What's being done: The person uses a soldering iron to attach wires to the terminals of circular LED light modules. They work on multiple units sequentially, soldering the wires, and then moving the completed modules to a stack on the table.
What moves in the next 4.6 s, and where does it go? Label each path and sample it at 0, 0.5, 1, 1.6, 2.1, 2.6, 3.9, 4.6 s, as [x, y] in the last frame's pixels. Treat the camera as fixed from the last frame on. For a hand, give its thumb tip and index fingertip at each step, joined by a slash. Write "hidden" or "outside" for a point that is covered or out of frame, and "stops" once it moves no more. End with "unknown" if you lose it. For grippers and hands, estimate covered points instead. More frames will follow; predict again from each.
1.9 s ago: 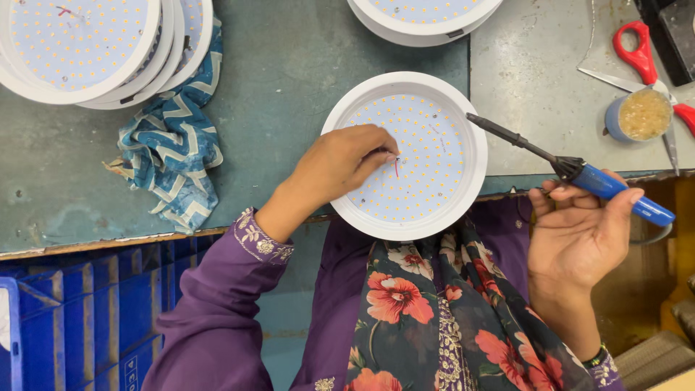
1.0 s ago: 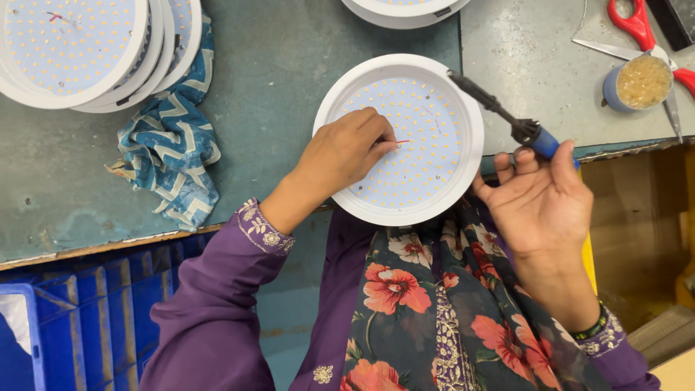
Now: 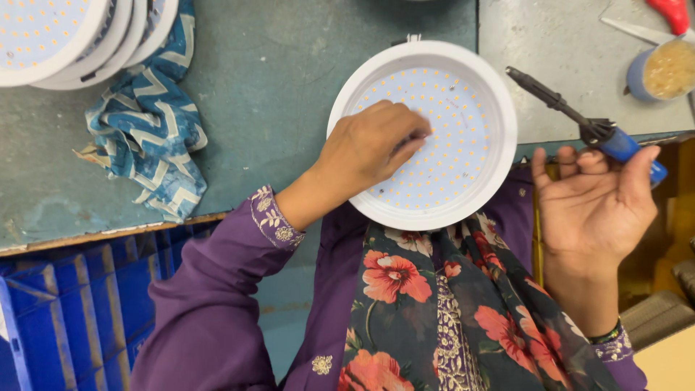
blue soldering iron: [597, 133] [598, 147] [551, 196] [528, 193] [525, 191] [522, 192] [594, 181] [632, 191]
round white LED module: [422, 136] [419, 132] [416, 129] [415, 131] [412, 130] [410, 131] [409, 131] [358, 121]
blue and white zigzag cloth: [148, 128] [148, 128] [148, 128] [148, 128] [148, 128] [148, 128] [148, 128] [186, 134]
left hand: [418, 146]/[420, 131] [412, 146]/[414, 139] [404, 146]/[410, 140] [400, 145]/[408, 140] [398, 146]/[407, 139] [398, 147]/[406, 138] [436, 229]/[453, 183] [197, 128]/[188, 116]
right hand: [658, 156]/[605, 168] [667, 179]/[606, 184] [628, 229]/[617, 201] [588, 225]/[589, 199] [585, 227]/[587, 197] [583, 230]/[588, 198] [665, 235]/[612, 196] [678, 250]/[621, 225]

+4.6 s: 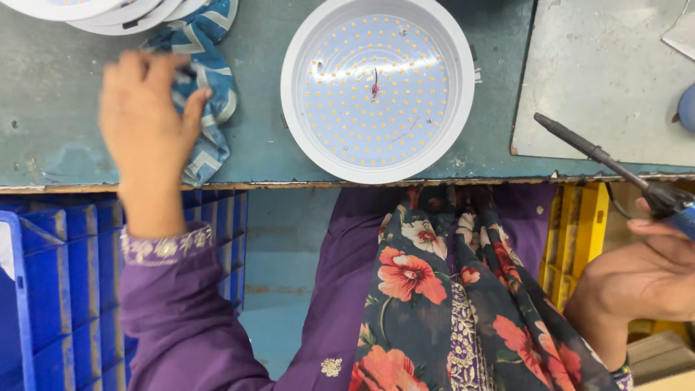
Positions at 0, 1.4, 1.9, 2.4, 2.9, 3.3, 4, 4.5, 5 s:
blue soldering iron: [657, 195] [654, 193] [634, 176] [545, 57] [555, 64] [671, 43] [663, 137] [618, 167] [566, 189]
round white LED module: [377, 87] [377, 87] [371, 82] [376, 76] [388, 72] [423, 95] [426, 89] [419, 92] [409, 92]
blue and white zigzag cloth: [199, 92] hidden [208, 59] stops
right hand: outside/[641, 231] outside/[640, 221] outside/[644, 194] [622, 93]/[551, 77] [631, 96]/[567, 80] outside/[667, 97] outside/[641, 187] [678, 224]/[628, 189] [645, 238]/[630, 193]

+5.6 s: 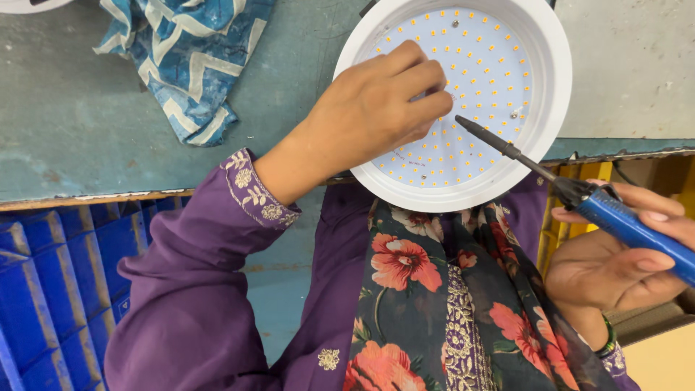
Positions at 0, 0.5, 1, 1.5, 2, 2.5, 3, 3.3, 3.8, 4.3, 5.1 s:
blue soldering iron: [578, 195] [565, 195] [560, 193] [550, 196] [576, 199] [558, 194] [545, 193] [541, 193] [645, 194] [565, 183] [575, 179]
round white LED module: [452, 95] [454, 96] [452, 96] [447, 94] [447, 93] [449, 97] [440, 93] [438, 94] [442, 94] [440, 95] [436, 95]
left hand: [422, 113]/[433, 106] [435, 110]/[439, 102] [433, 120]/[439, 102] [429, 112]/[437, 99] [427, 109]/[430, 99] [421, 114]/[426, 105] [422, 120]/[429, 100] [421, 122]/[429, 100] [423, 116]/[428, 99] [423, 112]/[420, 103] [421, 116]/[417, 103]
right hand: [663, 259]/[657, 218] [639, 265]/[640, 219] [635, 260]/[637, 215] [615, 262]/[627, 219] [651, 267]/[653, 224] [623, 261]/[637, 218] [602, 260]/[628, 216] [598, 260]/[625, 217] outside [632, 237]/[640, 202] [655, 244]/[659, 204]

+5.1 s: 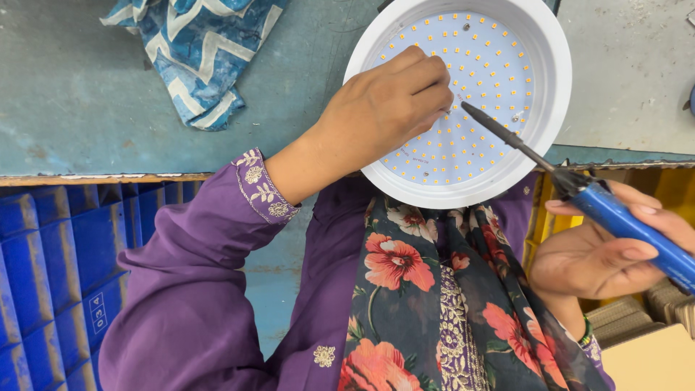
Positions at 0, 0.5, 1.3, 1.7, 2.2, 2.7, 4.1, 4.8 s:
blue soldering iron: [576, 187] [558, 189] [551, 191] [552, 192] [553, 191] [548, 193] outside [674, 166]
round white LED module: [457, 97] [455, 97] [447, 96] [447, 97] [446, 97] [443, 97] outside outside
left hand: [438, 116]/[439, 103] [437, 114]/[437, 101] [431, 114]/[436, 98] [433, 116]/[438, 100] [432, 114]/[437, 98] [429, 118]/[436, 100] outside outside
right hand: [648, 248]/[648, 213] [617, 245]/[624, 213] [607, 249]/[619, 213] [609, 251]/[621, 214] [611, 247]/[625, 212] [608, 253]/[622, 216] outside/[692, 184] outside/[675, 194]

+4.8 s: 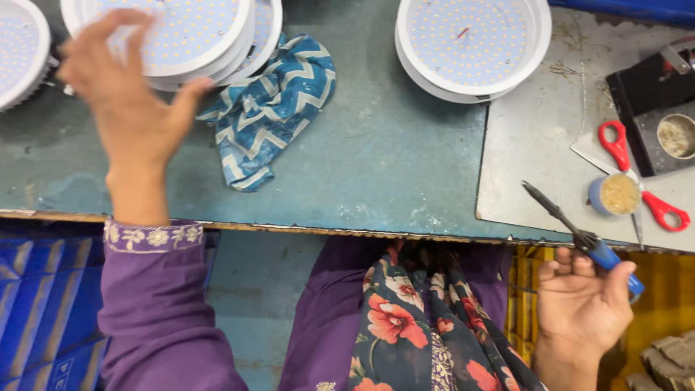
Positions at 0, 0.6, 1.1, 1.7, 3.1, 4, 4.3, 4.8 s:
blue soldering iron: [587, 243] [593, 246] [609, 263] [593, 263] [573, 165] [564, 178] [573, 174] [593, 180]
round white LED module: [474, 33] [474, 33] [438, 74] [452, 171] [458, 153] [447, 181] [454, 156] [454, 159]
left hand: [195, 93]/[146, 42] [282, 67]/[259, 27] [421, 141]/[431, 134] [428, 207]/[434, 185] [391, 143]/[376, 112] [399, 162]/[382, 128] [429, 176]/[431, 152] [435, 175]/[434, 158]
right hand: [637, 273]/[595, 262] [637, 274]/[599, 268] [657, 295]/[617, 285] [640, 295]/[597, 292] [605, 195]/[579, 184] [594, 202]/[571, 193] [605, 196]/[578, 194] [613, 195]/[599, 210]

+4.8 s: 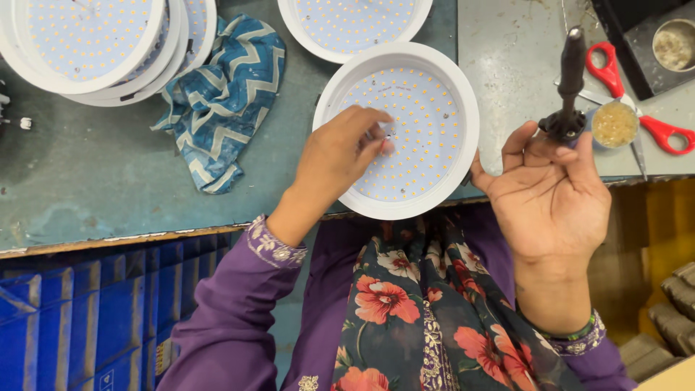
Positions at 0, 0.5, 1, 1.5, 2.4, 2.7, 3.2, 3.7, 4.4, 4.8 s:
blue soldering iron: [565, 119] [557, 132] [533, 139] [528, 145] [562, 186] [549, 183] [515, 179] [480, 181] [471, 180] [495, 184]
round white LED module: [395, 130] [403, 134] [403, 136] [401, 141] [391, 139] [386, 144] stops
left hand: [388, 148]/[383, 129] [386, 153]/[388, 141] [385, 152]/[388, 145] [406, 146]/[402, 141] [385, 155]/[386, 144] [381, 156]/[373, 154] [379, 157]/[375, 149] [381, 158]/[378, 148] [382, 161]/[377, 148] [385, 165]/[377, 151]
right hand: [591, 133]/[573, 155] [583, 143]/[564, 157] [565, 155]/[541, 158] [561, 160]/[538, 158] [627, 222]/[582, 189] [614, 217]/[567, 176] [579, 213]/[547, 176] [539, 212]/[531, 175] [522, 203]/[521, 172] [558, 221]/[534, 187]

